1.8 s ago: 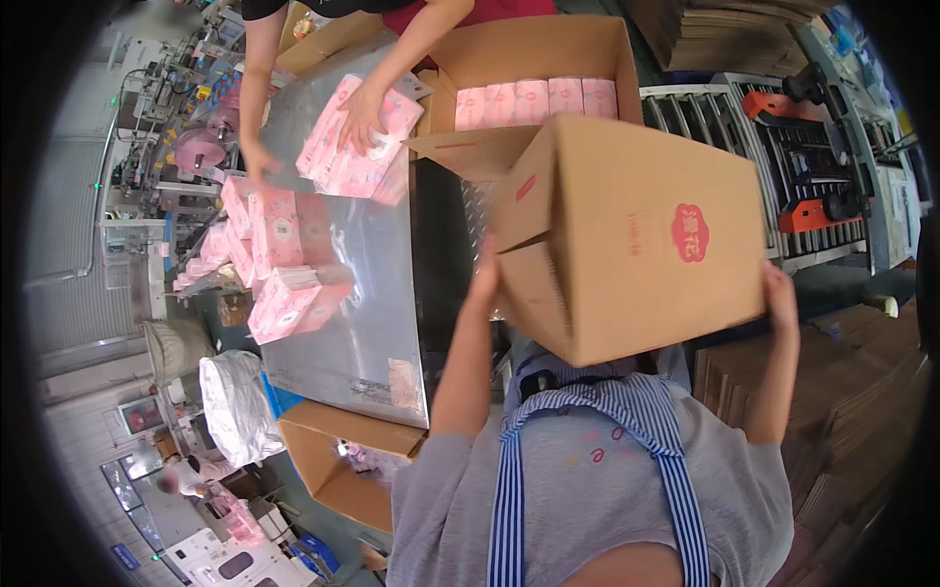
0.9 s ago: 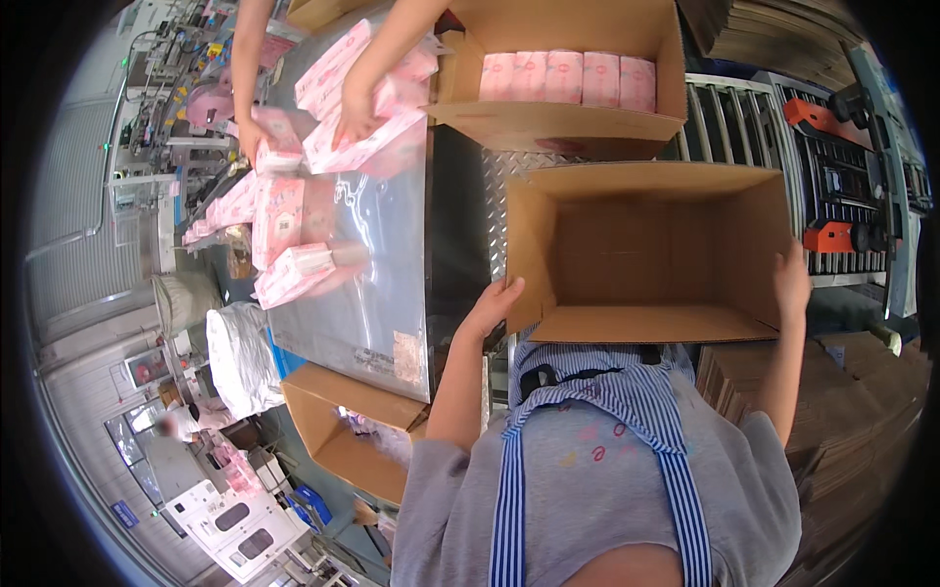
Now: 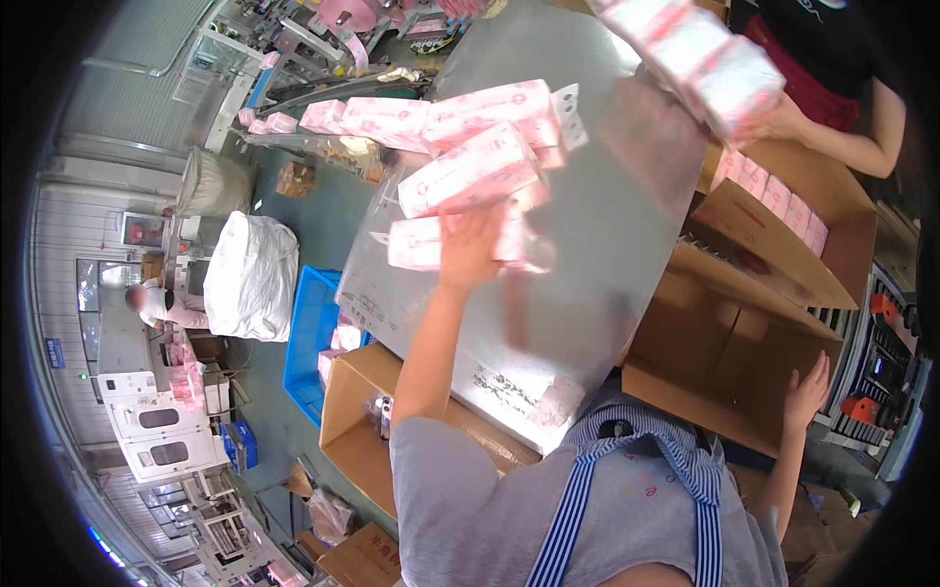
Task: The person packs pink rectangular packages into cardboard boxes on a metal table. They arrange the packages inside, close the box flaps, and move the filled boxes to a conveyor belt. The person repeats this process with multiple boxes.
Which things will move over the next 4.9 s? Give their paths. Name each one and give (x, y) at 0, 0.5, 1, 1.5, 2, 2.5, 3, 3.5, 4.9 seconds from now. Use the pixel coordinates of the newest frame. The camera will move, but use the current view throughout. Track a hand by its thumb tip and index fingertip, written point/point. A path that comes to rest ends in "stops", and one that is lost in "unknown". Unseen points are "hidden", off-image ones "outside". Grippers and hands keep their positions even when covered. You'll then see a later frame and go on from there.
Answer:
two pink tissue packs: (463, 205) (523, 254) (651, 347) (670, 324) (658, 323) (668, 324) stops
three pink tissue packs: hidden hidden hidden (464, 159) (440, 154) (433, 126) (519, 208) (535, 226) (719, 356)
left hand: (492, 249)/(490, 205) (498, 244)/(494, 240) (609, 342)/(598, 324) (634, 361)/(643, 336) (508, 210)/(452, 188) (456, 160)/(441, 147) (447, 264)/(435, 249) (449, 227)/(480, 222) (622, 372)/(622, 360)
right hand: (802, 372)/(826, 350) (630, 346)/(639, 308) (706, 352)/(687, 326) (680, 361)/(692, 324) (680, 337)/(692, 312) (551, 256)/(551, 206) (558, 214)/(587, 157) (605, 164)/(582, 181) (731, 323)/(745, 312)

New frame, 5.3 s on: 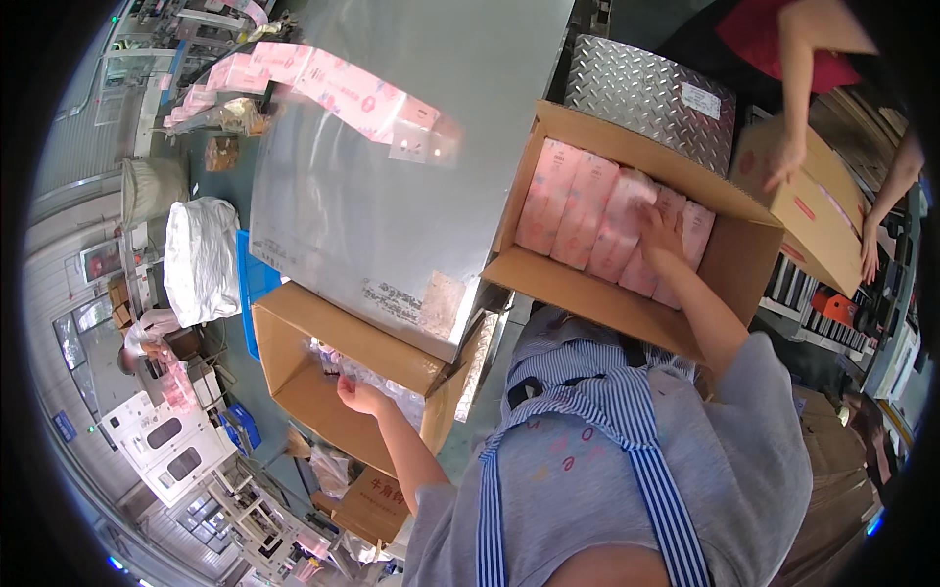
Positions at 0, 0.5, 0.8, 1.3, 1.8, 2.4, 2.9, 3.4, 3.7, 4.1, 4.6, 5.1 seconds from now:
row of five pink tissue packs: hidden hidden hidden hidden (422, 150) (422, 150) (422, 150) (422, 150) (427, 125) (407, 107) (352, 107) (279, 257)
clear plastic strip: hidden hidden hidden (476, 238) (600, 221) (611, 218) hidden hidden hidden hidden hidden hidden
left hand: (357, 374)/(348, 369) (424, 347)/(425, 348) (389, 382)/(392, 382) (482, 264)/(483, 269) (596, 233)/(592, 231) (544, 235)/(531, 208) (378, 377)/(372, 374) (345, 298)/(340, 290) (476, 164)/(444, 131) (422, 74)/(403, 69) (414, 190)/(409, 195) (326, 299)/(302, 302)
right hand: (647, 229)/(641, 210) (637, 235)/(633, 226) (613, 215)/(609, 208) (494, 236)/(489, 217) (627, 220)/(623, 219) (621, 229)/(625, 223) (648, 273)/(648, 272) (640, 263)/(636, 253) (611, 235)/(609, 215) (496, 104)/(516, 83) (496, 90)/(515, 80) (349, 193)/(348, 164)

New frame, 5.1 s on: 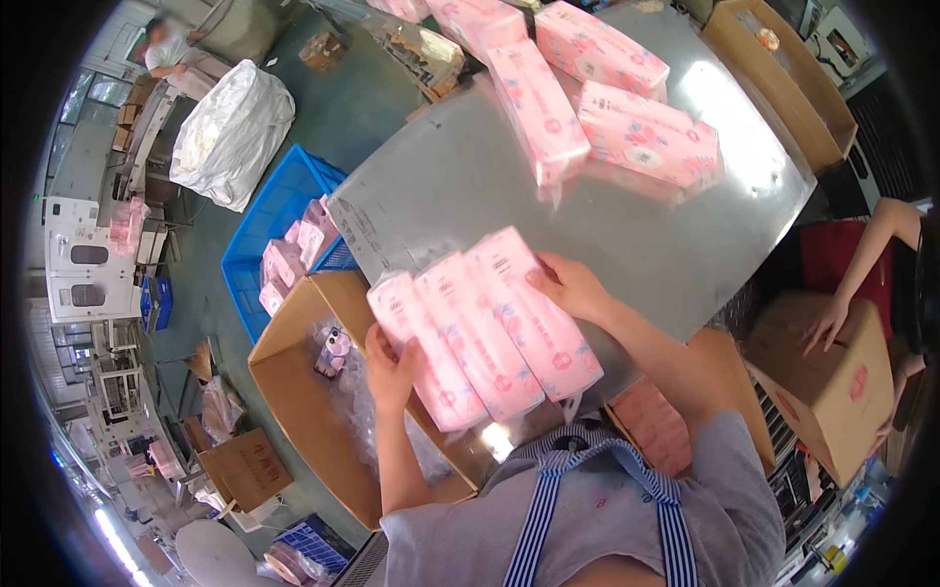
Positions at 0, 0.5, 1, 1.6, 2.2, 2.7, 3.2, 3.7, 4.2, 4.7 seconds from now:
brown cardboard box: (683, 411) (683, 411) (683, 411) (683, 411) (683, 411) (683, 411) (683, 411) (683, 411) (705, 427) (700, 433)
row of five pink tissue packs: (482, 335) (459, 315) (523, 289) (571, 328) (611, 394) (741, 450) (771, 505) (752, 475) (776, 504) (776, 504)
left hand: (417, 343)/(378, 323) (437, 360)/(424, 346) (426, 355)/(431, 345) (410, 332)/(434, 325) (447, 333)/(452, 308) (636, 367)/(623, 364) (688, 401)/(711, 358) (696, 386)/(713, 369) (691, 376)/(705, 361) (679, 399)/(682, 369)
right hand: (531, 274)/(539, 236) (587, 263)/(581, 211) (622, 197)/(625, 162) (699, 256)/(682, 258) (705, 312)/(687, 304) (746, 484)/(740, 469) (716, 489)/(753, 475) (724, 444)/(737, 436) (735, 486)/(746, 483) (710, 479)/(735, 467)

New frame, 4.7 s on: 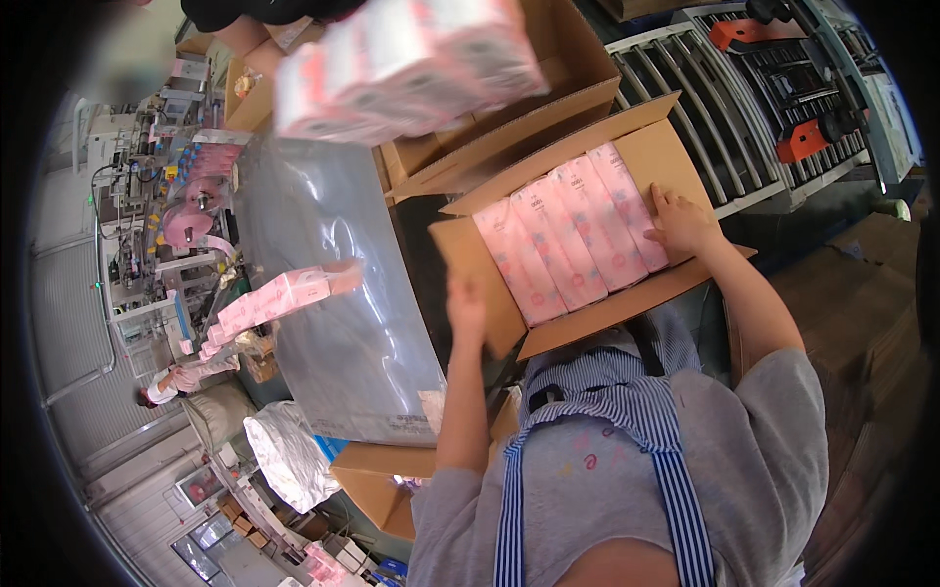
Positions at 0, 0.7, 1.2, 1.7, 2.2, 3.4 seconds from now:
brown cardboard box: (580, 235) (588, 225) (617, 220) (719, 97) (761, 79) (802, 79)
row of five pink tissue packs: (570, 235) (546, 197) hidden hidden hidden hidden
left hand: (487, 276)/(465, 260) (540, 264)/(494, 248) (534, 266)/(522, 260) (656, 115)/(627, 105) (724, 80)/(684, 63) (591, 268)/(589, 263)
right hand: (657, 233)/(665, 186) (600, 172)/(591, 141) (675, 156)/(692, 139) (761, 49)/(765, 41) (758, 107)/(764, 84) (653, 306)/(652, 298)

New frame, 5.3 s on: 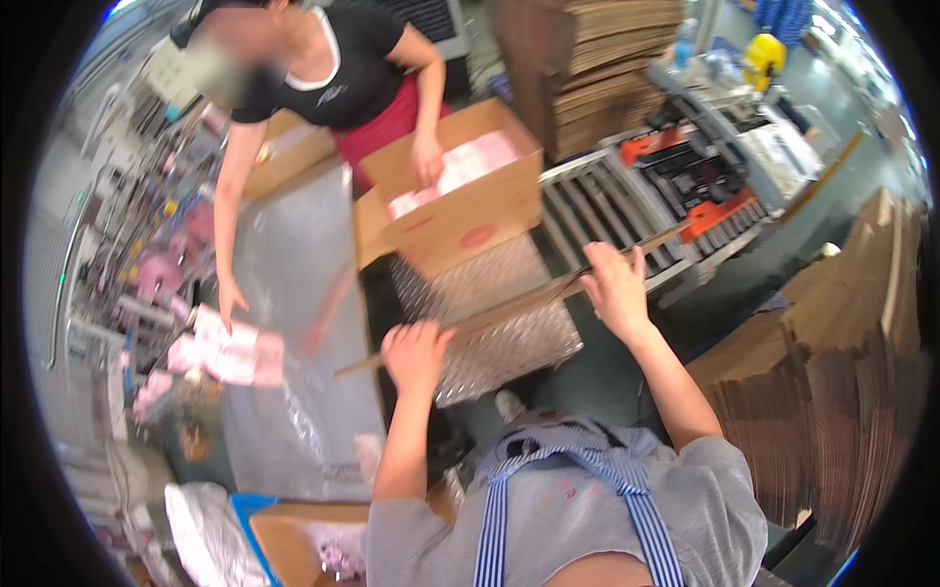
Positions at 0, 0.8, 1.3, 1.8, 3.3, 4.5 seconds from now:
brown cardboard box: (514, 305) (501, 306) (505, 304) (506, 302) (541, 313) (469, 328)
left hand: (447, 333)/(430, 335) (364, 302)/(352, 292) (471, 301)/(472, 292) (488, 334)/(492, 322) (447, 354)/(441, 361) (268, 349)/(248, 351)
right hand: (594, 279)/(600, 248) (658, 258)/(664, 256) (602, 348)/(582, 319) (531, 242)/(538, 230) (639, 261)/(642, 235) (360, 334)/(346, 306)

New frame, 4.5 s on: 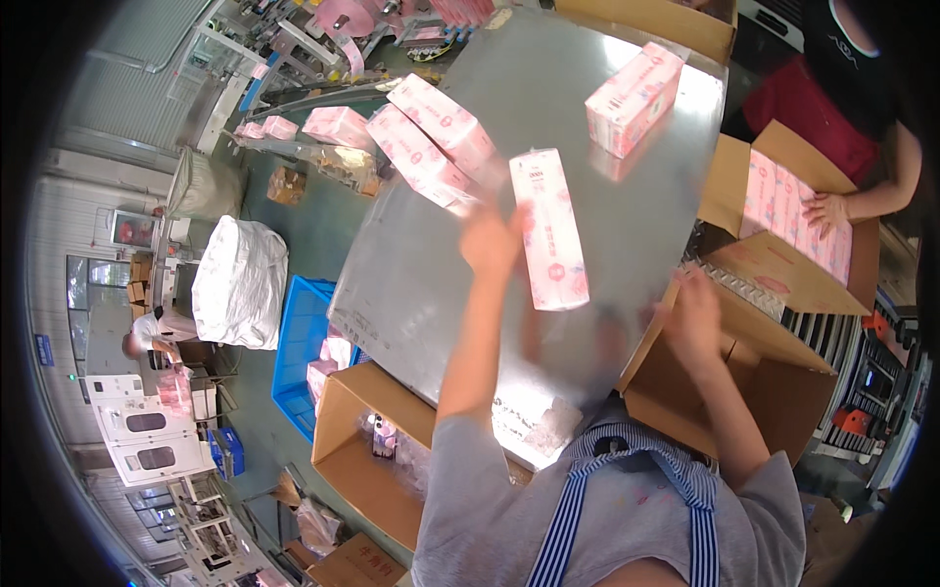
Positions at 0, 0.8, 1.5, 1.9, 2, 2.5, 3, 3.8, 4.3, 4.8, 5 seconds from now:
three pink tissue packs: (546, 227) (522, 282) (587, 340) (731, 390) (721, 375) (686, 352) (674, 358) (689, 351) stops
two pink tissue packs: hidden (435, 152) (435, 152) (435, 152) (435, 152) (435, 152) (435, 152) (564, 232) (574, 275) (721, 380) (737, 390)
left hand: (526, 214)/(487, 190) (466, 302)/(461, 281) (510, 341)/(517, 323) (635, 353)/(650, 352) (641, 340)/(652, 342) (671, 356)/(662, 344) (687, 302)/(688, 296) (568, 264)/(568, 245) (550, 319)/(533, 284) (710, 413)/(711, 349) (743, 386)/(739, 356)
right hand: (666, 314)/(682, 275) (592, 271)/(609, 232) (646, 369)/(654, 300) (736, 441)/(742, 409) (731, 425)/(728, 404) (703, 370)/(719, 367) (706, 368)/(720, 355) (615, 246)/(628, 234) (622, 307)/(633, 249) (756, 439)/(783, 391) (754, 412)/(786, 389)

